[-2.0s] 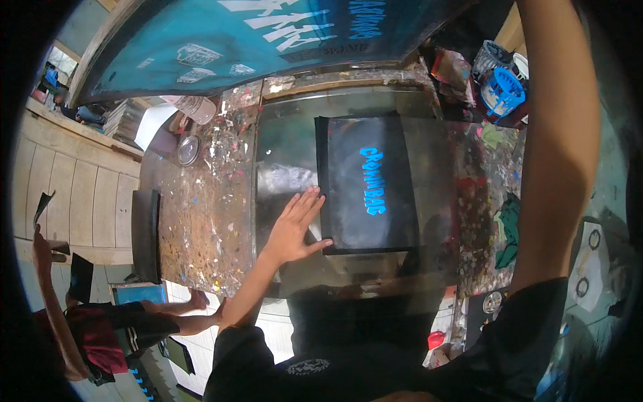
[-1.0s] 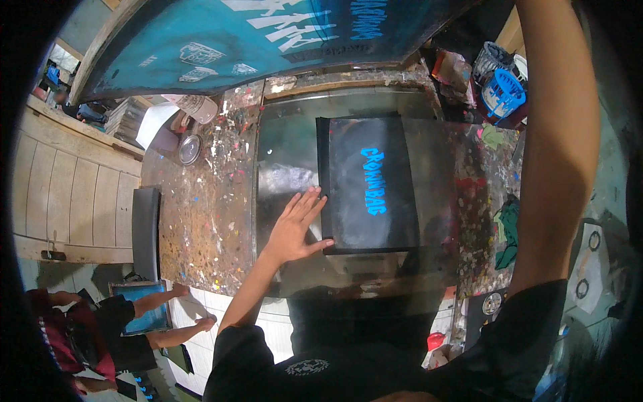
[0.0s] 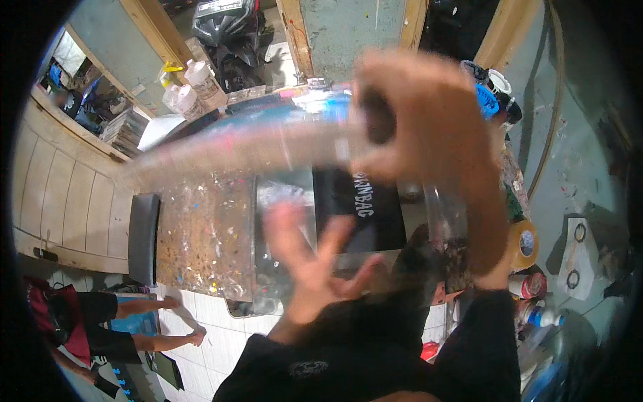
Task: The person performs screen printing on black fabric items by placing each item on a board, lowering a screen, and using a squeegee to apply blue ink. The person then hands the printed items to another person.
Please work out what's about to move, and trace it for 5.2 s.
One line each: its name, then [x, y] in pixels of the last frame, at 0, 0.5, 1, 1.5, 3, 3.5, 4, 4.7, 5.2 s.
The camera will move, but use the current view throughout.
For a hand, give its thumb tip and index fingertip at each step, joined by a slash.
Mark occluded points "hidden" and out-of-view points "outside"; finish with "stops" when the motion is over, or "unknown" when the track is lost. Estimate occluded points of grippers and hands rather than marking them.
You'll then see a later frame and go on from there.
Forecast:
wooden screen printing frame with blue mesh: [281, 126] [303, 191] [312, 192] [311, 192] [298, 68] [271, 65] [251, 64] [290, 48] [290, 46]
small wooden squeegee: [376, 116] [376, 247] [364, 135] [362, 135] hidden hidden hidden hidden hidden
clear plastic alignment sheet with blue logo: [442, 206] [442, 206] [442, 206] [442, 206] [442, 206] [442, 206] [404, 181] [375, 191] [375, 191]
black fabric piece with logo: [360, 203] hidden hidden hidden [358, 187] [202, 219] [109, 242] stops
left hand: [374, 249]/[336, 207] [320, 278]/[300, 254] [324, 277]/[304, 249] [319, 280]/[304, 251] [329, 164]/[320, 147] [172, 237]/[157, 240] [397, 239]/[395, 207] [327, 241]/[319, 198] [326, 243]/[317, 198]
right hand: [362, 156]/[368, 95] [367, 252]/[370, 244] [350, 145]/[354, 133] [346, 144]/[354, 133] [351, 75]/outside unknown

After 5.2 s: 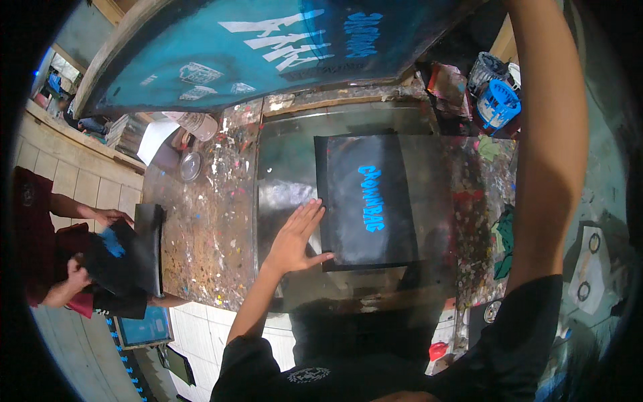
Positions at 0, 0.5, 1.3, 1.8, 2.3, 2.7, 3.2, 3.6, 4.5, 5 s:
wooden screen printing frame with blue mesh: [269, 48] [271, 50] [278, 92] [308, 203] [318, 199] [312, 203] [304, 204] [246, 115] [257, 74] [262, 58]
small wooden squeegee: hidden hidden [394, 16] [378, 264] [370, 134] [374, 248] [384, 268] [371, 22] hidden hidden
clear plastic alignment sheet with blue logo: [385, 199] [385, 199] [385, 199] [385, 199] [385, 199] [385, 199] [385, 199] [385, 199] [385, 199] [398, 187]
black fabric piece with logo: [367, 201] [367, 202] [380, 212] hidden hidden hidden hidden [365, 210] [204, 250] [198, 260]
left hand: [332, 255]/[323, 208] [333, 254]/[323, 208] [392, 259]/[375, 225] [323, 292]/[299, 266] [329, 292]/[307, 262] [331, 292]/[311, 264] [313, 292]/[294, 270] [346, 167]/[332, 141] [204, 232]/[180, 231] [404, 256]/[409, 234]
right hand: outside outside [382, 122]/[393, 35] [370, 270]/[377, 261] [355, 145]/[360, 128] [368, 251]/[369, 246] [366, 287]/[371, 258] [371, 109]/[370, 26] unknown

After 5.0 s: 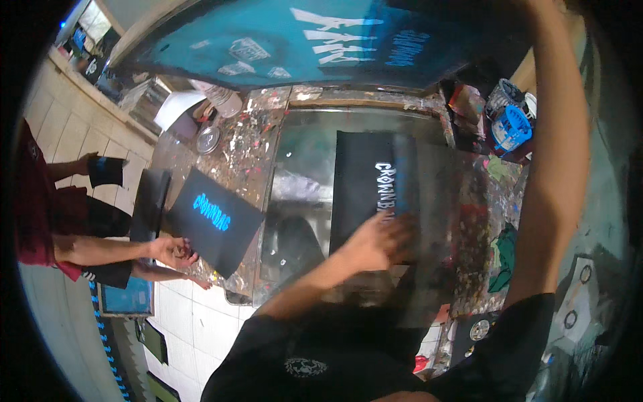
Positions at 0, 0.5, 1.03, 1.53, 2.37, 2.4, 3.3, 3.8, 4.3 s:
wooden screen printing frame with blue mesh: [316, 42] [322, 35] [327, 35] [325, 37] [328, 32] [323, 31] [322, 192] [326, 191] [327, 191]
small wooden squeegee: hidden hidden hidden hidden hidden hidden [381, 259] [391, 135] [381, 262]
clear plastic alignment sheet with blue logo: [407, 191] [393, 201] [393, 201] [393, 201] [390, 197] [389, 197] [433, 193] stops
left hand: [406, 257]/[413, 235] [333, 247]/[332, 205] unknown
right hand: outside outside outside outside outside outside [375, 263]/[382, 251] [377, 145]/[387, 135] [372, 275]/[374, 261]

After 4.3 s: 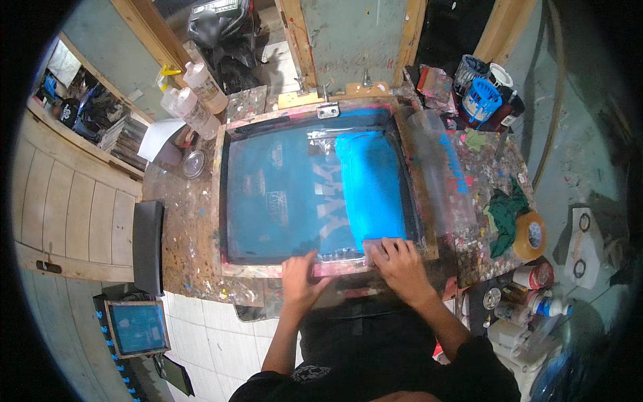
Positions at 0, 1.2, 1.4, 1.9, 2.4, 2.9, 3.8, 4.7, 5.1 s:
wooden screen printing frame with blue mesh: [316, 191] [287, 66] [262, 69] [267, 60] [298, 56] [294, 49] stops
black fabric piece with logo: hidden [332, 180] [226, 221] [203, 244] stops
left hand: [331, 279]/[315, 253] [299, 171]/[293, 166] [187, 230]/[173, 233] [358, 232]/[352, 207] [339, 237]/[335, 205] [338, 245]/[328, 204] stops
right hand: [375, 263]/[374, 249] [344, 25]/outside [344, 19]/outside [351, 8]/outside [345, 0]/outside outside outside outside outside

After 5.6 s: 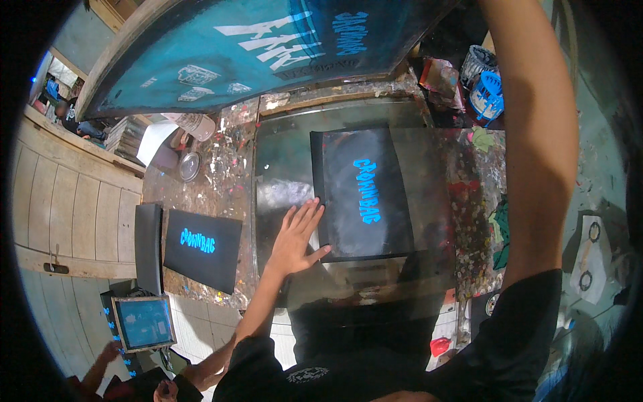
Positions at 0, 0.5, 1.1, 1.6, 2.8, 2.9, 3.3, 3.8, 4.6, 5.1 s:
wooden screen printing frame with blue mesh: [264, 46] [262, 46] [262, 42] [247, 63] [310, 195] [307, 196] [313, 194] [310, 196] [230, 100] [231, 68]
small wooden squeegee: hidden hidden hidden outside [361, 121] [346, 129] [366, 138] [378, 255] [347, 9] outside
black fabric piece with logo: [362, 194] [362, 195] [360, 194] [360, 194] hidden hidden hidden hidden [359, 193] [253, 191]
left hand: [329, 248]/[321, 207] [331, 248]/[322, 207] [324, 235]/[322, 209] [399, 246]/[390, 203] [325, 284]/[306, 262] [324, 285]/[305, 263] [325, 286]/[303, 262] [312, 283]/[286, 265] [325, 165]/[316, 144] [217, 208]/[209, 204]
right hand: outside outside outside [328, 55]/outside [347, 134]/[349, 121] [338, 145]/[339, 136] [354, 149]/[358, 141] [364, 274]/[365, 255] [348, 85]/[353, 21] [327, 16]/outside

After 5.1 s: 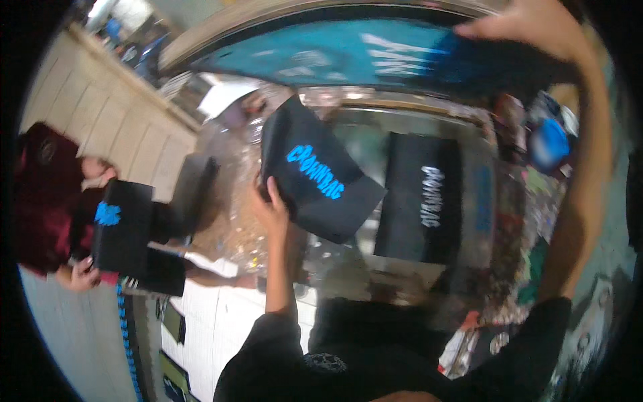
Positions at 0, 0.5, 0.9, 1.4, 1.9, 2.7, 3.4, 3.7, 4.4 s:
wooden screen printing frame with blue mesh: [367, 52] [351, 51] [379, 45] [386, 41] [386, 43] [387, 42] [382, 41] [384, 38] [377, 173]
small wooden squeegee: [476, 15] outside hidden hidden hidden hidden hidden hidden [438, 237]
clear plastic alignment sheet with blue logo: [481, 199] [481, 199] [443, 185] [432, 204] stops
black fabric piece with logo: [316, 173] [248, 213] [248, 213] [248, 213] hidden hidden hidden hidden hidden
left hand: [275, 180]/[267, 174] [376, 223]/[362, 199] [430, 248]/[435, 230] [376, 244]/[378, 202] [374, 243]/[377, 202] [374, 243]/[377, 202] [374, 245]/[379, 202] [376, 231]/[379, 205] [360, 261]/[346, 209]
right hand: [462, 45]/[496, 6] [460, 45]/[484, 3] [459, 8]/outside [446, 5]/outside outside [441, 6]/outside outside outside [420, 260]/[438, 234]

